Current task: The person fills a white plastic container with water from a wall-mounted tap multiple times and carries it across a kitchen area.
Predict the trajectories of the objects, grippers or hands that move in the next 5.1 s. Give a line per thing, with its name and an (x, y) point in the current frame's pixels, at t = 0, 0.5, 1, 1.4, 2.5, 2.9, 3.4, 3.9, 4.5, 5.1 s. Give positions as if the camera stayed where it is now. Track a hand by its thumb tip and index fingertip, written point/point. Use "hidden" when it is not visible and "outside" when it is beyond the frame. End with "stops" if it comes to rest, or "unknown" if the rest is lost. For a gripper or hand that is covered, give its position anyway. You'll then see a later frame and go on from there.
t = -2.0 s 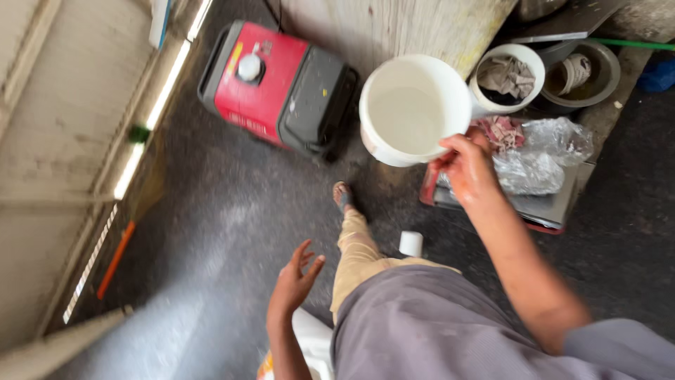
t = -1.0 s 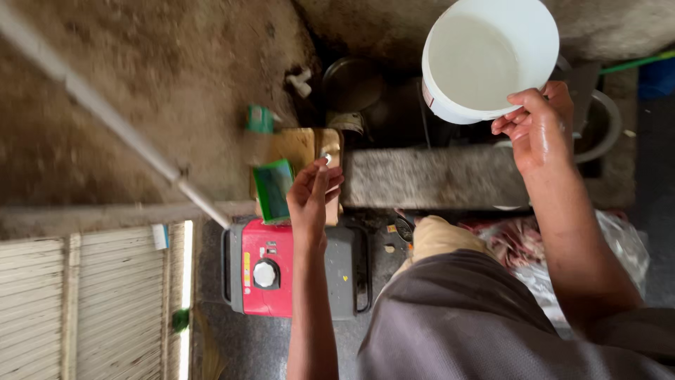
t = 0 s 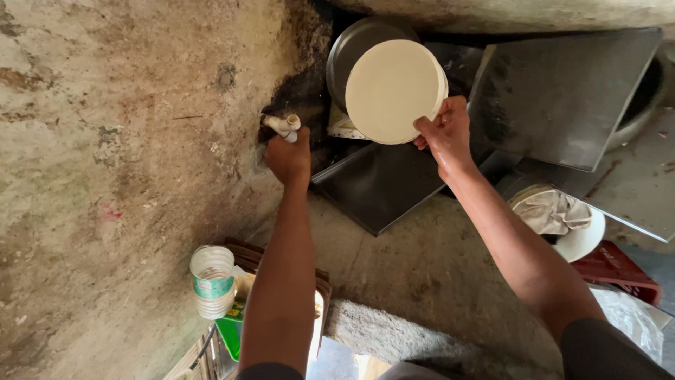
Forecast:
white plastic container: (395, 92) (372, 83) (345, 88) (340, 88) (351, 77) (348, 75) (346, 73) (354, 73) (358, 66) (359, 68)
left hand: (305, 129)/(300, 146) (298, 138)/(298, 135) (299, 139)/(300, 132) (299, 138)/(300, 128) stops
right hand: (420, 119)/(439, 111) (396, 109)/(414, 98) (373, 109)/(387, 97) (368, 111)/(381, 98) (376, 102)/(392, 83) (373, 98)/(389, 75) (374, 93)/(390, 73) (384, 87)/(400, 70) (389, 82)/(407, 66) (390, 85)/(407, 71)

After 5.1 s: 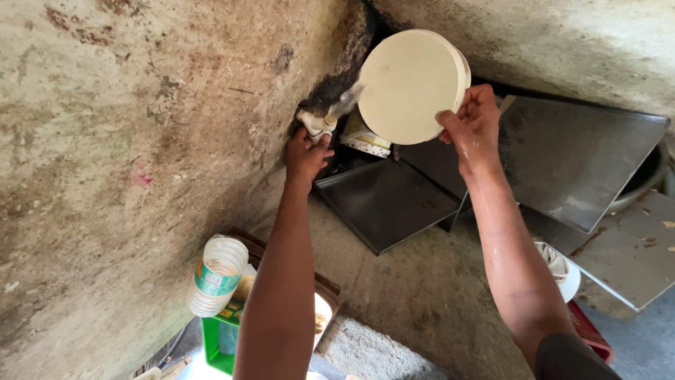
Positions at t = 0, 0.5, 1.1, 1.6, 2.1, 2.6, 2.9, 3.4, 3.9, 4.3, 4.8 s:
white plastic container: (413, 87) (408, 95) (408, 98) (411, 93) (407, 97) (403, 97) (404, 98) (403, 96) (405, 96) (405, 97) (400, 100)
right hand: (441, 111)/(460, 102) (437, 119)/(454, 109) (437, 121)/(455, 110) (440, 117)/(459, 106) (436, 117)/(455, 107) (435, 117)/(451, 106) (434, 119)/(450, 107) (434, 116)/(450, 104) (437, 116)/(452, 106) (438, 117)/(454, 106) (432, 120)/(447, 107)

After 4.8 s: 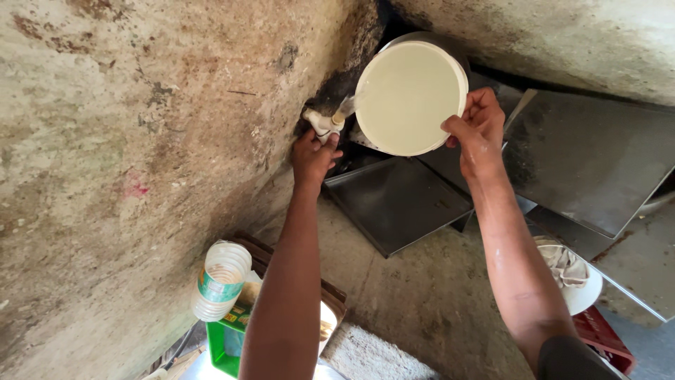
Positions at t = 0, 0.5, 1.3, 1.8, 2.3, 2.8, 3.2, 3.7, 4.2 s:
white plastic container: (411, 98) (408, 101) (411, 105) (444, 148) outside outside outside outside outside
white plastic tap knob: (328, 136) (328, 135) (326, 133) (331, 127) outside hidden hidden hidden hidden
left hand: (337, 134)/(331, 129) (336, 134)/(331, 130) (338, 129)/(330, 130) (342, 116)/(337, 128) outside outside outside outside outside
right hand: (446, 119)/(462, 106) (444, 121)/(460, 108) (450, 125)/(465, 113) (498, 174)/(513, 157) outside outside outside outside outside

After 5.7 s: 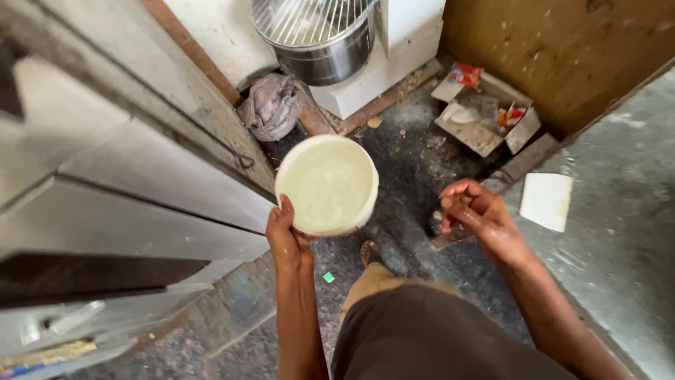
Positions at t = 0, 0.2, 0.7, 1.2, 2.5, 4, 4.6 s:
white plastic container: (327, 186) (286, 107) (244, 5) (245, 5) outside outside outside
left hand: (282, 200)/(285, 218) (245, 115)/(257, 128) outside/(224, 16) outside/(228, 7) outside outside outside
right hand: (447, 203)/(444, 199) (428, 122)/(425, 120) outside outside outside/(369, 6) outside outside

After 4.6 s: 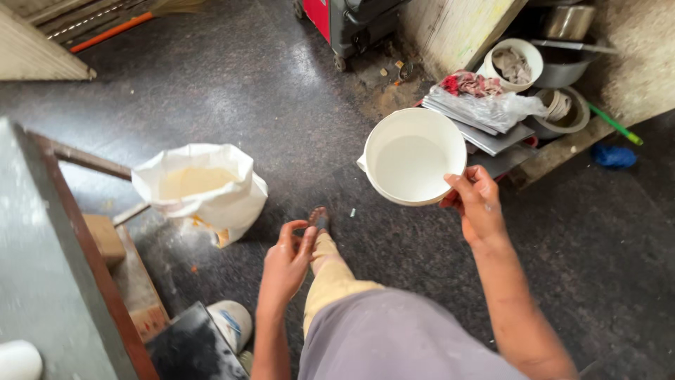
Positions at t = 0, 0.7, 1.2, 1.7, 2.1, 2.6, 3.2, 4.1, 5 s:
white plastic container: (413, 156) outside outside outside outside outside outside outside outside
left hand: (313, 227)/(306, 221) outside outside outside outside outside outside outside outside
right hand: (449, 171)/(456, 171) (484, 11)/(486, 17) outside outside outside outside outside outside outside

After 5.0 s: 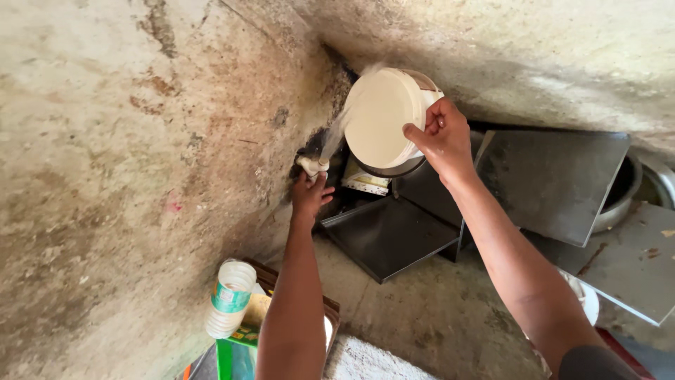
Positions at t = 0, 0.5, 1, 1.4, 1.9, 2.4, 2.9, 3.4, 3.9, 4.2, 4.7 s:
white plastic container: (389, 117) (389, 110) (385, 113) (382, 116) (386, 125) (390, 125) (390, 128) (387, 131) (390, 130) stops
right hand: (406, 129)/(426, 124) (406, 124)/(426, 118) (401, 124)/(420, 117) (400, 126)/(418, 121) (412, 133)/(426, 129) (419, 136)/(433, 132) (418, 138)/(434, 136) (415, 142)/(430, 140) (419, 143)/(433, 139) stops

